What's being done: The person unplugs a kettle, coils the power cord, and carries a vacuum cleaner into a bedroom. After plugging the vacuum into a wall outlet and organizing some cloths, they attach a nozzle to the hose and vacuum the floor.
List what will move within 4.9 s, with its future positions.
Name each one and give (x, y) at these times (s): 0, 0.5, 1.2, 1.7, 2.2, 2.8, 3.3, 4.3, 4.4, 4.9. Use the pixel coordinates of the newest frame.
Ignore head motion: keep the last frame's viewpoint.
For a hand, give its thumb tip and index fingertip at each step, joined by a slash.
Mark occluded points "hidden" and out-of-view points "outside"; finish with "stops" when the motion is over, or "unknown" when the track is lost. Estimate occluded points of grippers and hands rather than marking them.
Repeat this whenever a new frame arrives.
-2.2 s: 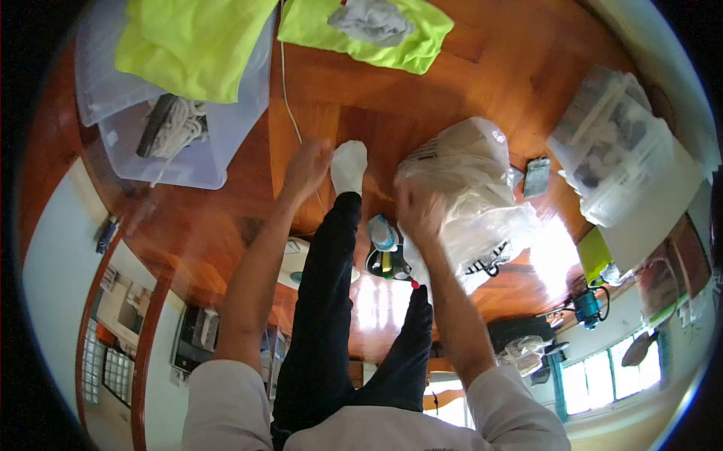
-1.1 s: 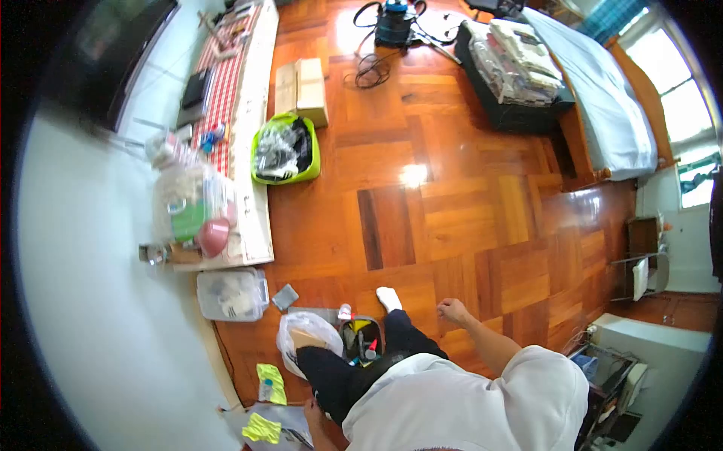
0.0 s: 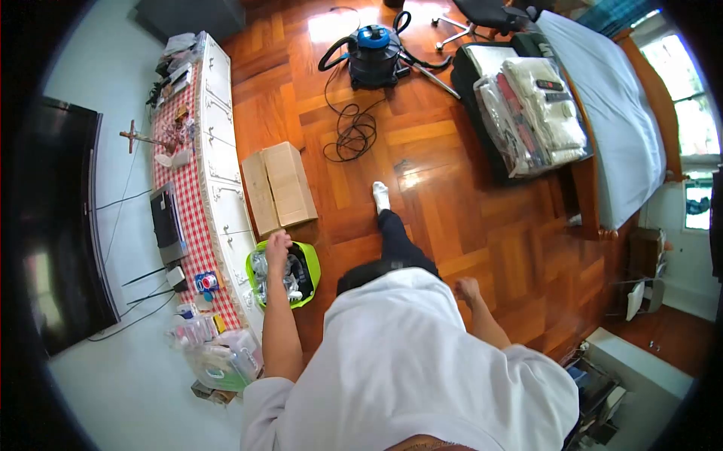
black power cord with plug: (354, 133) (354, 133) (354, 133) (354, 133) (354, 133) (343, 5) outside outside outside outside
left hand: (282, 231)/(287, 232) (287, 238)/(290, 245) (201, 34)/(203, 37) outside outside outside outside outside outside outside
right hand: (458, 274)/(456, 277) (405, 59)/(402, 59) (328, 38)/(327, 41) outside outside (329, 5)/(329, 7) outside outside outside outside

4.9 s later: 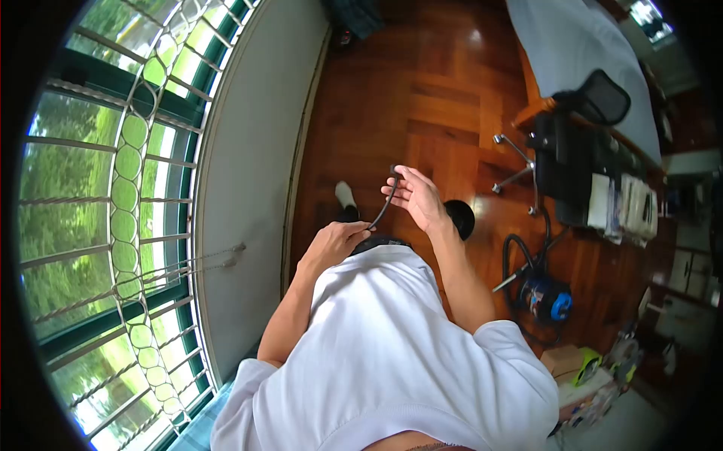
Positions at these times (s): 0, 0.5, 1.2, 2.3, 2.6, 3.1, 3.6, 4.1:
black power cord with plug: (385, 204) (324, 41) outside (379, 71) (363, 47) (343, 18) (341, 18) (415, 158)
blue plaid curtain: (356, 16) (356, 16) (356, 16) outside outside outside outside outside
left hand: (365, 229)/(367, 224) outside outside outside (361, 8)/(360, 5) (358, 11)/(356, 8) (354, 11)/(353, 8) (359, 30)/(357, 33)
right hand: (411, 165)/(403, 162) outside outside outside (338, 2)/(338, 3) (336, 3)/(336, 5) (334, 4)/(334, 4) (348, 9)/(349, 8)

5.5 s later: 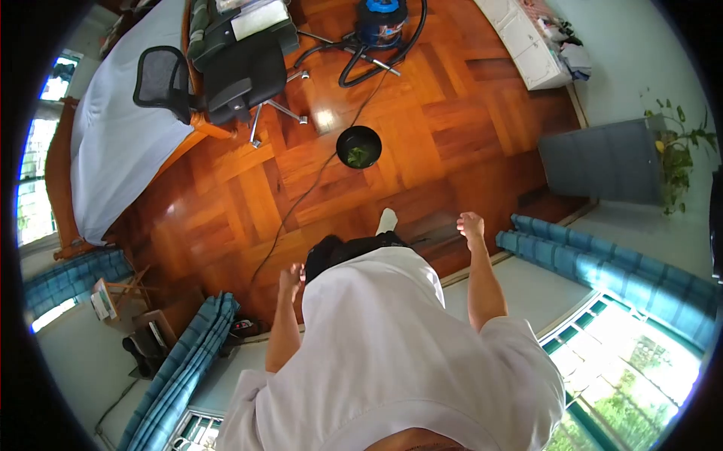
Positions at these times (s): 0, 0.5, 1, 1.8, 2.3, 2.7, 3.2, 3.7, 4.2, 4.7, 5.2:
small black waste bin: (358, 147) (358, 147) (358, 147) (357, 162) (380, 124) (441, 57) (480, 23) (478, 26) stops
left hand: (297, 259)/(302, 266) (346, 152)/(347, 158) (348, 61)/(351, 67) (370, 154)/(370, 152) (396, 132)/(394, 133) (440, 63)/(436, 64) (471, 27)/(469, 29) (471, 29)/(466, 30) (416, 61)/(415, 64) (404, 59)/(403, 61) (431, 50)/(432, 51)
right hand: (461, 212)/(457, 212) (470, 146)/(467, 149) (445, 32)/(447, 38) (498, 65)/(501, 67) (507, 76)/(507, 79) (525, 82)/(525, 86) (530, 73)/(530, 79) (520, 58)/(519, 62) outside outside outside

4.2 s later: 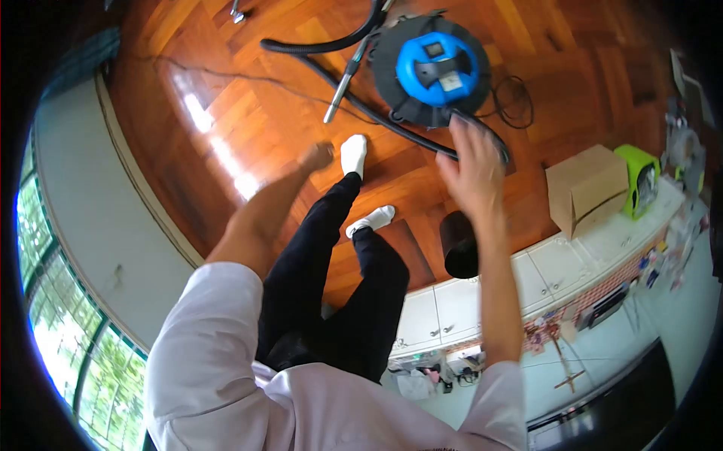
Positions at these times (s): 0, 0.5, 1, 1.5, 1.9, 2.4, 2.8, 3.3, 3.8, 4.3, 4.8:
blue and black canister vacuum cleaner: (430, 70) (424, 75) (449, 69) (494, 67) stops
black power cord with plug: (265, 79) (265, 79) (265, 79) (265, 79) (265, 79) (283, 155) (281, 205) (302, 178) stops
metal vacuum wand: (355, 62) (355, 62) (355, 62) (349, 70) (357, 76) (347, 76) (380, 64) (486, 45) outside outside outside
left hand: (332, 149)/(333, 146) (326, 128)/(329, 127) (370, 173)/(372, 173) (357, 100)/(345, 96) (338, 117)/(334, 116) (311, 151)/(305, 139) (288, 206)/(282, 198) (350, 132)/(347, 122) (346, 165)/(341, 160) (329, 190)/(326, 186) (323, 198)/(322, 195)
right hand: (448, 154)/(457, 124) (439, 74)/(426, 41) (475, 64)/(483, 53) (519, 53)/(532, 63) (448, 61)/(456, 52) (329, 83)/(333, 90) (373, 73)/(379, 89) (594, 107)/(620, 101) outside outside outside

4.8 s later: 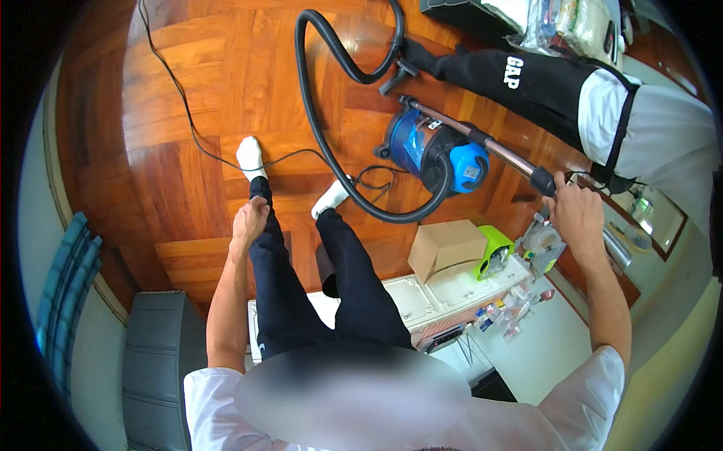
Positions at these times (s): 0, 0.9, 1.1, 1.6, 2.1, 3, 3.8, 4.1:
metal vacuum wand: (508, 156) (505, 154) (507, 151) (524, 148) (514, 160) (488, 159) stops
left hand: (266, 204)/(263, 199) (220, 247)/(219, 247) (234, 298)/(231, 289) (329, 333)/(330, 331) (215, 326)/(219, 322) unknown
right hand: (551, 197)/(563, 184) (543, 202)/(560, 181) (556, 221)/(581, 187) (570, 220)/(594, 188) (592, 220)/(609, 207) (497, 255)/(497, 242) (561, 413)/(546, 406) unknown

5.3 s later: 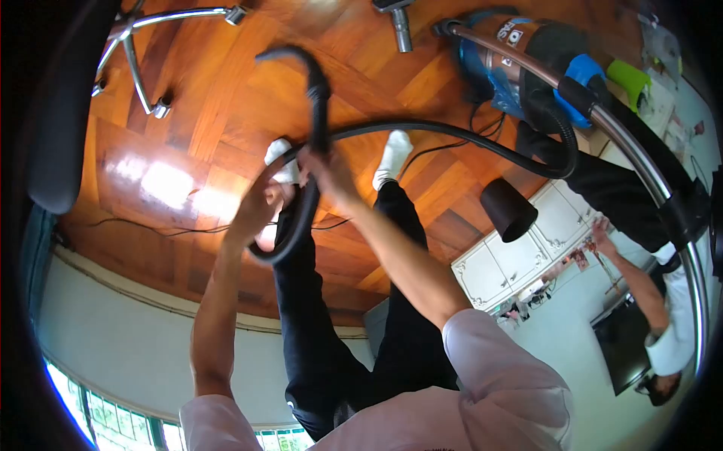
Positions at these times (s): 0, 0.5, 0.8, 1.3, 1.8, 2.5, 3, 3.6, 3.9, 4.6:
black vacuum hose: (345, 132) (306, 150) (287, 153) (233, 200) (249, 285) (342, 347) (230, 396) (157, 397) (146, 379) (122, 394)
small dark vacuum nozzle: (399, 20) (396, 11) (376, 42) (381, 153) hidden outside hidden hidden hidden hidden
left hand: (288, 190)/(281, 163) (257, 190)/(251, 159) (269, 262)/(248, 250) (327, 444)/(275, 398) outside outside unknown
right hand: (304, 153)/(310, 151) (378, 35)/(401, 24) (364, 53)/(361, 64) (364, 202)/(301, 223) outside (479, 365)/(481, 346) (293, 354)/(317, 322) (221, 373)/(237, 326) (171, 354)/(210, 349) (143, 403)/(160, 400)

